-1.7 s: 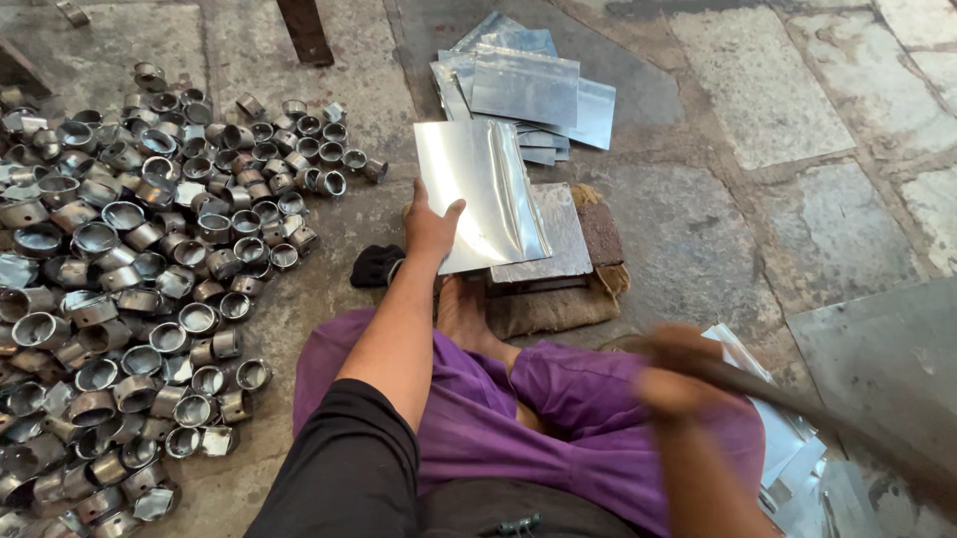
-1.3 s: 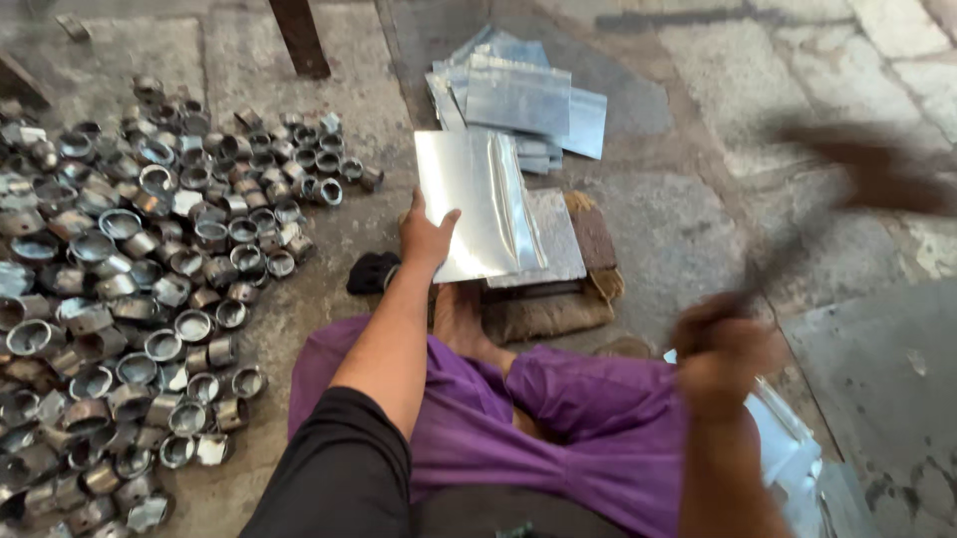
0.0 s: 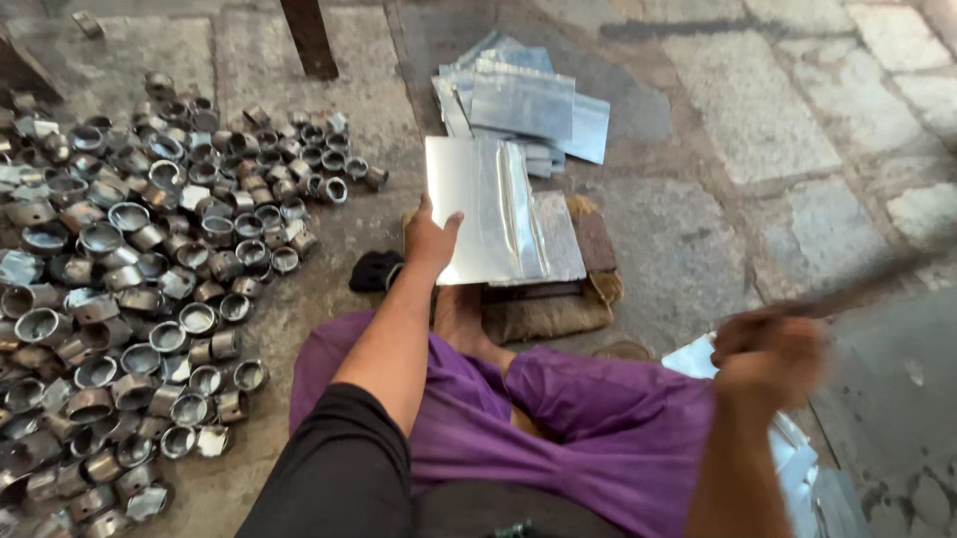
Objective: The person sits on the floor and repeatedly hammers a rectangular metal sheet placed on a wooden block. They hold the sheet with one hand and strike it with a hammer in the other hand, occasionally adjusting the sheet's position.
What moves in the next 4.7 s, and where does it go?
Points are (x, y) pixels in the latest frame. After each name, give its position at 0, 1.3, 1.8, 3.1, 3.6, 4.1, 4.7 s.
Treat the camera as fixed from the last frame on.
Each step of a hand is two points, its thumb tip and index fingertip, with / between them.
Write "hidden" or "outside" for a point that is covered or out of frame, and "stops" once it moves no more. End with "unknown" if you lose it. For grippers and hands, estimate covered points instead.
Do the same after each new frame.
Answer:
rectangular metal sheet: (487, 209) (488, 216) (489, 219) (489, 229) (491, 231) (492, 241) (488, 234)
hammer: (882, 275) (852, 280) (606, 242) (572, 261) (805, 392) (917, 392) (844, 265)
left hand: (461, 216)/(422, 193) (461, 221)/(427, 199) (459, 221)/(427, 201) (459, 225)/(430, 205) (460, 231)/(432, 210) (460, 236)/(431, 211) (457, 235)/(439, 218)
right hand: (812, 335)/(774, 330) (759, 332)/(758, 325) (603, 317)/(615, 321) (584, 323)/(593, 328) (622, 335)/(635, 324) (839, 363)/(861, 381) (771, 319)/(750, 319)

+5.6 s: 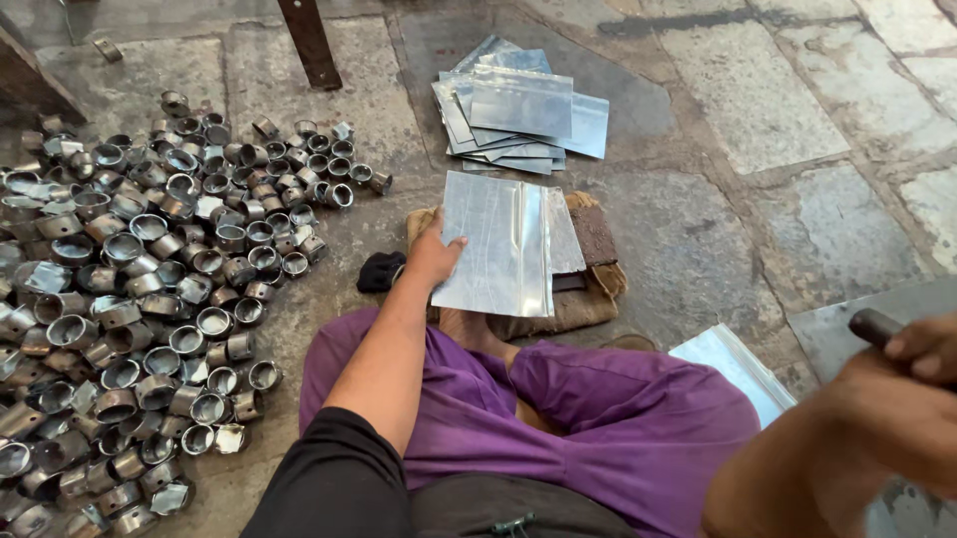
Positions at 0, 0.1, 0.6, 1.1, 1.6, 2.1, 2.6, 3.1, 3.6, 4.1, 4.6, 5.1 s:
hammer: (890, 333) (902, 419) (909, 308) (619, 226) (574, 269) (849, 327) (849, 246) (586, 241) (814, 352) (720, 274) (635, 203) (571, 252)
left hand: (464, 240)/(437, 207) (465, 240)/(434, 207) (463, 241)/(437, 210) (460, 242)/(448, 224) (463, 241)/(451, 217) (464, 241)/(453, 213) (462, 240)/(447, 216) stops
right hand: outside/(897, 364) (743, 336)/(734, 327) (824, 326)/(801, 301) (621, 302)/(630, 303) (586, 321)/(595, 310) (710, 290)/(733, 278) (752, 284)/(766, 281) (601, 303)/(612, 286) (624, 309)/(638, 296) (841, 262)/(826, 275) (635, 286)/(642, 283) (604, 302)/(612, 290)

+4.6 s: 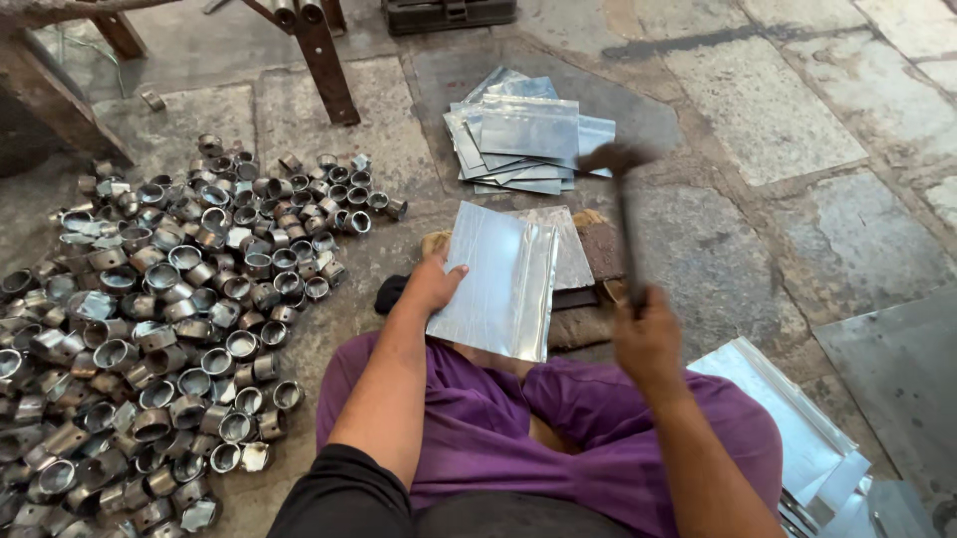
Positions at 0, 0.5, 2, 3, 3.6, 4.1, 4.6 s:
hammer: (625, 217) (570, 268) (646, 231) (656, 150) (684, 125) (629, 195) (574, 246)
right hand: (631, 298)/(640, 296) (606, 316)/(614, 303) (611, 284)/(618, 275) (654, 230)/(665, 211) (664, 225)/(670, 212) (625, 258)/(630, 247) (590, 293)/(600, 273)

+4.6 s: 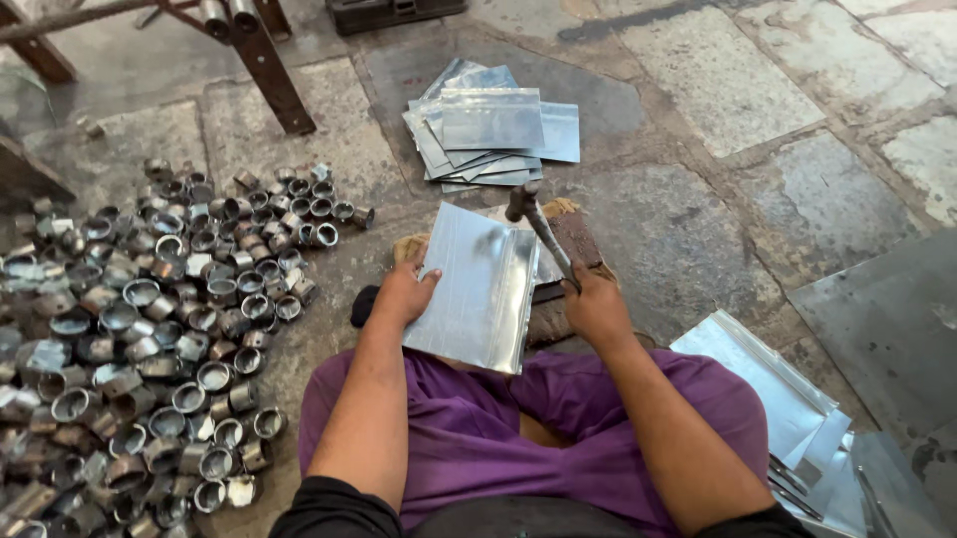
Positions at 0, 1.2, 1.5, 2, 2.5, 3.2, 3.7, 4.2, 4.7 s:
hammer: (547, 239) (657, 200) (597, 193) (540, 243) (548, 240) (558, 231) (543, 257) (669, 221) (751, 182)
right hand: (567, 285)/(575, 264) (621, 257)/(629, 239) (603, 251)/(617, 231) (562, 271)/(567, 255) (562, 275)/(570, 257) (574, 274)/(583, 251) (572, 283)/(579, 265) (614, 268)/(621, 254) (665, 265)/(695, 225)

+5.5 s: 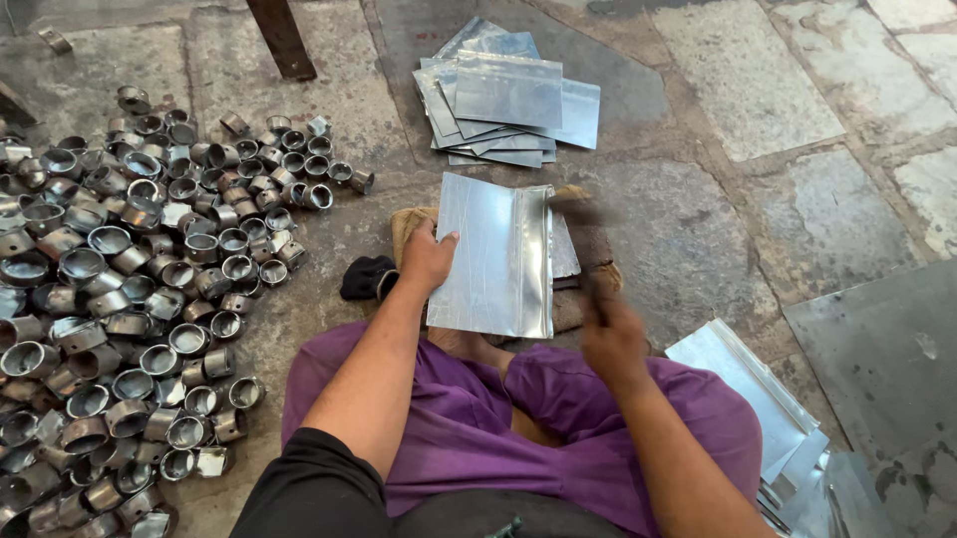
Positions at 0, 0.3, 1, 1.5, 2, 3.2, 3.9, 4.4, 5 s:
rectangular metal sheet: (492, 256) (492, 257) (491, 251) (492, 249) (495, 248) (481, 229) (471, 227) (466, 219) (460, 217)
hammer: (586, 251) (653, 191) (700, 181) (572, 244) (555, 284) (642, 270) (567, 281) (796, 293) (654, 271)
left hand: (454, 234)/(444, 223) (452, 234)/(441, 224) (451, 231)/(440, 225) (450, 228)/(440, 226) (451, 224)/(444, 221) (433, 216)/(427, 216) (427, 214)/(418, 211) (420, 209)/(412, 208) (414, 209)/(406, 207)
right hand: (586, 297)/(592, 278) (642, 268)/(653, 246) (668, 281)/(690, 246) (596, 300)/(610, 268) (590, 318)/(597, 295) (615, 313)/(628, 289) (587, 325)/(591, 307) (667, 326)/(678, 304) (621, 327)/(625, 320)

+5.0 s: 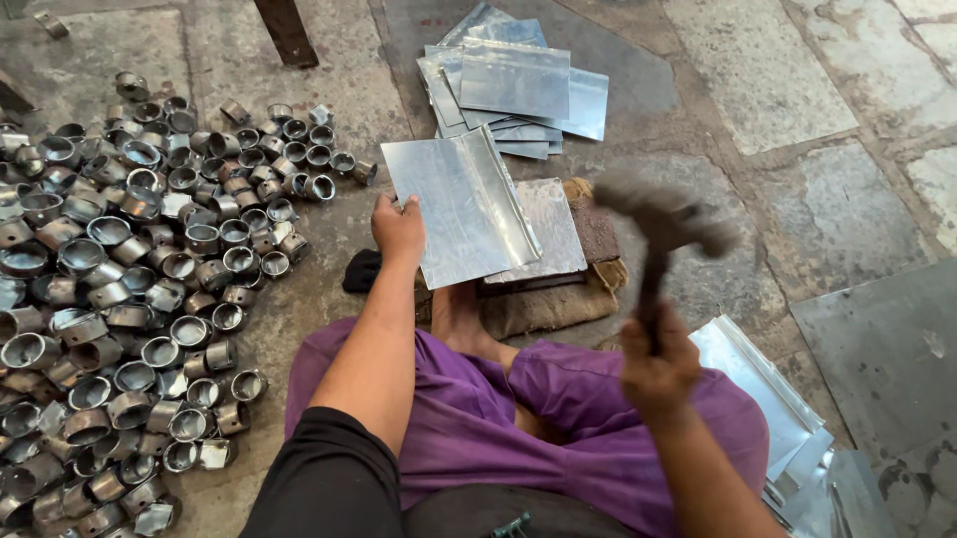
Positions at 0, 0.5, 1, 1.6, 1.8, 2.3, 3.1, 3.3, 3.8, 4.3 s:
rectangular metal sheet: (459, 205) (456, 205) (450, 202) (443, 203) (485, 159) (477, 208) (476, 198) (479, 199) stops
hammer: (656, 262) (556, 300) (581, 304) (588, 299) (589, 300) (598, 301) (595, 283) (598, 280) (898, 295) (721, 241)
left hand: (413, 196)/(404, 194) (415, 197)/(401, 191) (418, 205)/(396, 183) (414, 204)/(409, 194) (441, 195)/(441, 185) (425, 222)/(420, 219) (446, 205)/(419, 204) (457, 205)/(424, 200) stops
right hand: (622, 318)/(626, 311) (575, 342)/(583, 322) (578, 331)/(579, 328) (584, 311)/(583, 321) (587, 311)/(584, 318) (594, 313)/(591, 316) (592, 319)/(606, 295) (592, 316)/(605, 295) (823, 297)/(874, 268) (676, 281)/(698, 254)

